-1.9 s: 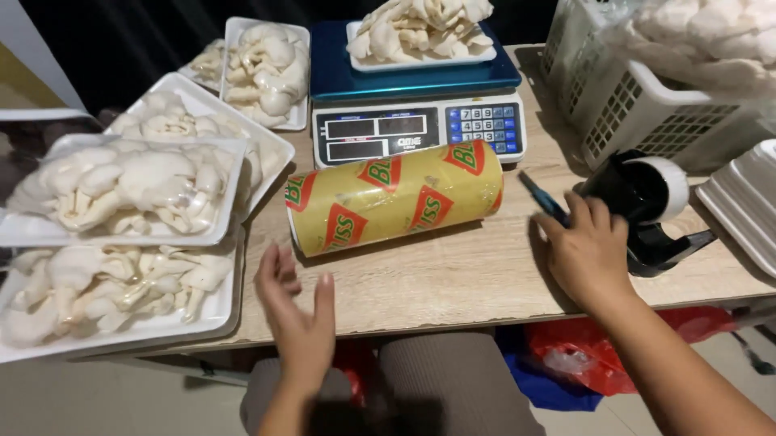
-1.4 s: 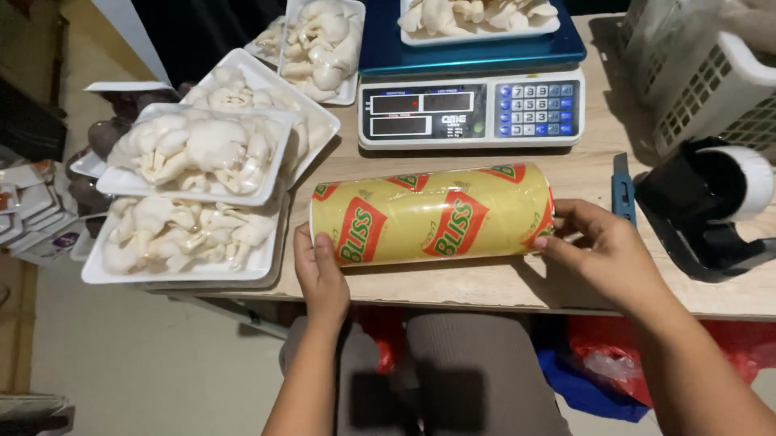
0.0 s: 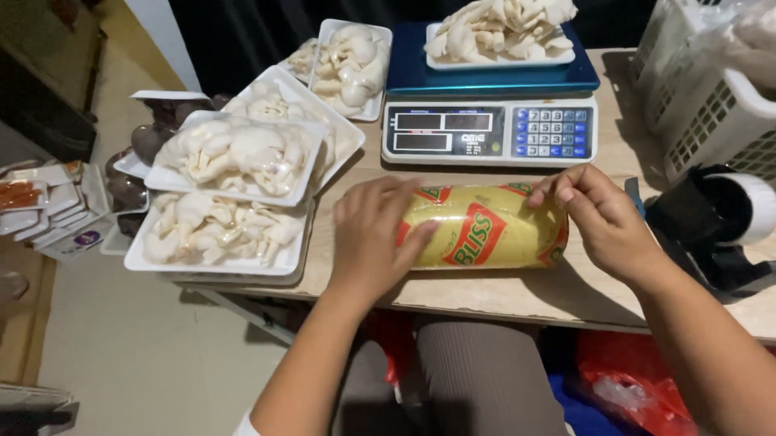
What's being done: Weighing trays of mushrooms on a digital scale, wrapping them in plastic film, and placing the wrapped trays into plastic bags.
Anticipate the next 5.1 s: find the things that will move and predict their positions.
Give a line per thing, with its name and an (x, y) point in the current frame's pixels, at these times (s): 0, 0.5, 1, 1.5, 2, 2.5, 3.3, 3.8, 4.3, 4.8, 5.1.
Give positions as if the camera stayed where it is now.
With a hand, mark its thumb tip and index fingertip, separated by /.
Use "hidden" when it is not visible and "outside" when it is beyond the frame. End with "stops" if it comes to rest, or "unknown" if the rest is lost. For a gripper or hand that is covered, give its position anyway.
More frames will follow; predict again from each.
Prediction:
white foam tray of oyster mushrooms: (500, 36) (500, 36) (500, 36) (500, 36) (511, 43) (540, 58) (533, 65) (520, 70) (518, 77) stops
left hand: (435, 224)/(418, 181) (491, 223)/(480, 184) (463, 203)/(466, 203) (491, 231)/(477, 233) (494, 228)/(473, 232) (494, 235)/(474, 234) (462, 227)/(463, 224) (468, 252)/(472, 252) (464, 250)/(471, 250) (470, 254)/(476, 252) (452, 218)/(475, 228)
right hand: (563, 187)/(558, 199) (571, 185)/(566, 201) (569, 190)/(568, 201) (573, 72)/(575, 76) (569, 82)/(572, 76) (616, 99)/(614, 96) (591, 112)/(589, 96) (628, 99)/(612, 108) (600, 84)/(570, 98) (594, 85)/(577, 88) (600, 93)/(584, 84)

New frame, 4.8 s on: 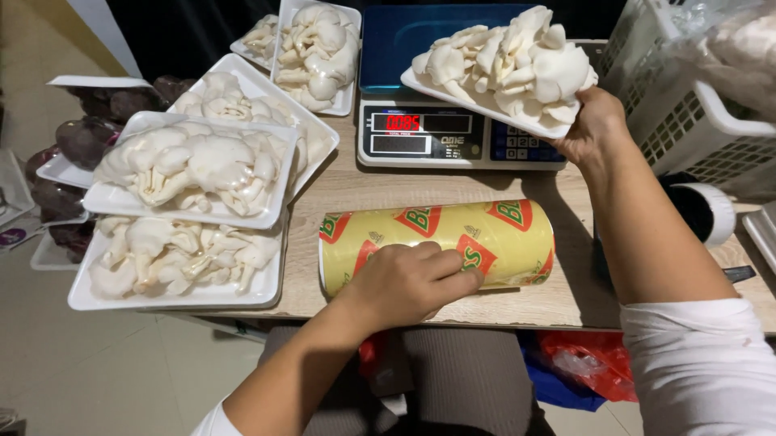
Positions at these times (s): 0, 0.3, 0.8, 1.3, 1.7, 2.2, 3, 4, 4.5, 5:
yellow Bliss plastic film roll: (436, 247) (437, 248) (485, 248) (527, 250) (513, 261) (521, 268) hidden (380, 210) stops
white foam tray of oyster mushrooms: (500, 75) (504, 80) (462, 141) (521, 206) (517, 206) (516, 220) (455, 218) (472, 209) stops
left hand: (468, 280)/(472, 275) (449, 244)/(474, 255) (504, 208)/(504, 236) (544, 155)/(565, 165) (575, 105)/(607, 99) (605, 69)/(623, 64) (531, 31)/(534, 23) (480, 99)/(487, 117) (489, 94)/(491, 110) (503, 86)/(497, 103)
right hand: (575, 87)/(557, 87) (581, 97)/(565, 85) (552, 144)/(539, 130) (540, 146)/(526, 126) (527, 152)/(515, 129) (536, 165)/(522, 135) (555, 182)/(525, 151) (508, 122)/(487, 120) (522, 113)/(504, 106) (582, 89)/(581, 55)

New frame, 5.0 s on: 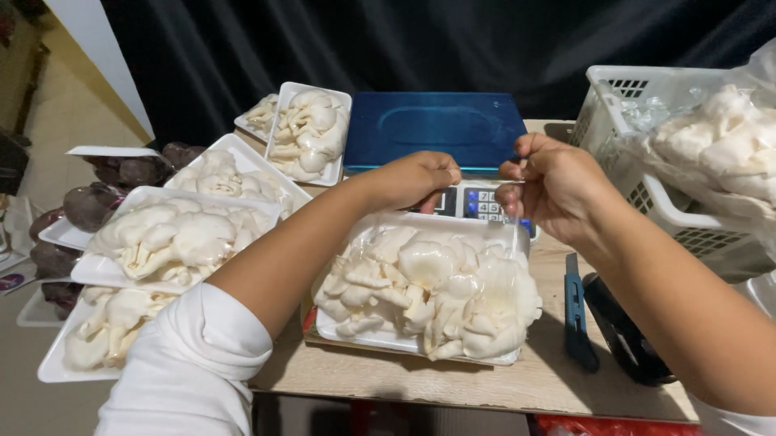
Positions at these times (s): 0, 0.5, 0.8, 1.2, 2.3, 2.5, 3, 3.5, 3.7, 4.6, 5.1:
left hand: (459, 174)/(455, 188) (466, 176)/(456, 192) (462, 179)/(456, 194) (455, 180)/(459, 193) (367, 211)/(381, 191) (355, 191)/(366, 180) (349, 146)/(354, 157) (363, 158)/(364, 174) (363, 164)/(360, 173) (362, 202)/(352, 213) (347, 234)/(346, 232)
right hand: (526, 182)/(522, 154) (528, 189)/(521, 169) (511, 192)/(509, 213) (487, 194)/(489, 213) (474, 209)/(479, 228) (475, 211)/(479, 228) (480, 210)/(483, 225) (477, 218)/(482, 230) (479, 216)/(482, 228) (483, 223)/(475, 224) (492, 240)/(479, 230)

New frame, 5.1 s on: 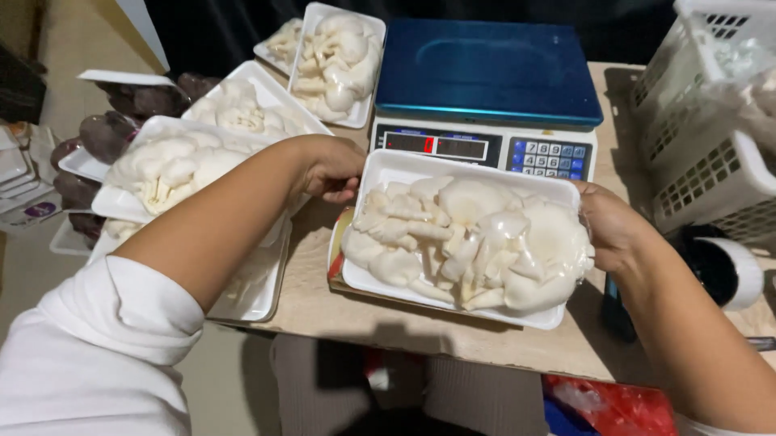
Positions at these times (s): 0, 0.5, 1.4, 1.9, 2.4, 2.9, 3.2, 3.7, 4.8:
yellow Bliss plastic film roll: (338, 248) (338, 248) (338, 248) hidden hidden hidden (454, 239) (455, 255) (467, 305)
white foam tray of oyster mushrooms: (467, 239) (465, 243) (463, 232) (463, 228) (467, 236) (459, 260) (469, 351) (484, 373) (485, 418)
left hand: (376, 184)/(374, 182) (378, 183)/(375, 179) (380, 181)/(399, 170) (379, 138)/(415, 165) (387, 132)/(427, 168) (354, 173)/(403, 208) (372, 244)/(404, 254) (387, 294)/(414, 298) (396, 320)/(410, 340)
right hand: (538, 200)/(523, 188) (583, 229)/(551, 217) (561, 197)/(544, 201) (573, 191)/(565, 202) (617, 227)/(594, 219) (549, 224)/(537, 213) (540, 233)/(538, 194) (565, 214)/(561, 204) (554, 309)/(498, 324)

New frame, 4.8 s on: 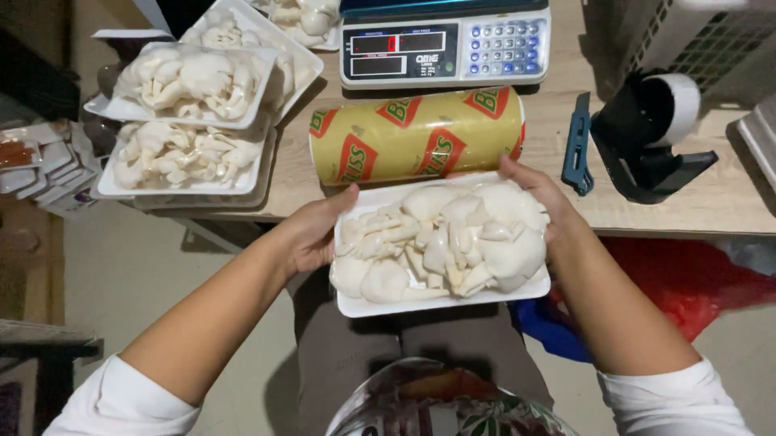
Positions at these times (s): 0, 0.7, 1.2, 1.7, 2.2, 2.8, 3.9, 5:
blue utility knife: (578, 148) (578, 148) (578, 148) (624, 69) (470, 141) (469, 159) (471, 153) (392, 168)
white foam tray of oyster mushrooms: (440, 245) (442, 251) (433, 256) (432, 261) (436, 247) (431, 252) (436, 247) (432, 257)
left hand: (363, 179)/(382, 206) (357, 175)/(407, 197) (368, 192)/(397, 213) (362, 199)/(397, 208) (361, 187)/(401, 192) (361, 182)/(388, 201) (348, 186)/(383, 199) (346, 186)/(387, 202)
right hand: (498, 147)/(454, 175) (487, 170)/(459, 190) (548, 155)/(550, 164) (624, 125)/(639, 72) (523, 127)/(502, 124) (491, 154)/(481, 155) (486, 158)/(457, 145) (409, 166)/(400, 147)

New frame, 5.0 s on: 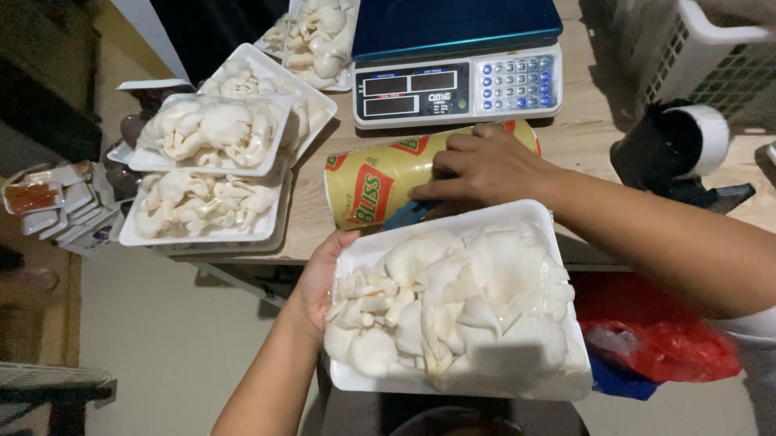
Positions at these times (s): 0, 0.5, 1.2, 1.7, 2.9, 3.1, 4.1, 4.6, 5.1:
blue utility knife: (410, 214) (406, 239) (480, 225) stops
white foam tray of oyster mushrooms: (455, 303) (422, 346) (456, 381) (467, 388) (485, 362) (484, 361) (487, 367) (479, 356) (475, 356)
left hand: (364, 234)/(405, 247) (317, 278)/(367, 282) (373, 328)/(421, 321) (396, 349)/(429, 348) (415, 329)/(443, 328) (410, 324)/(424, 317) (518, 313)/(510, 337) (484, 298)/(491, 310) (482, 294)/(487, 309)
right hand: (427, 212)/(417, 194) (433, 248)/(433, 233) (517, 288)/(462, 310) (498, 305)/(490, 299) (506, 297)/(530, 316) (506, 291)/(537, 311) (558, 291)/(557, 283) (549, 337)/(538, 338) (530, 331)/(526, 329)

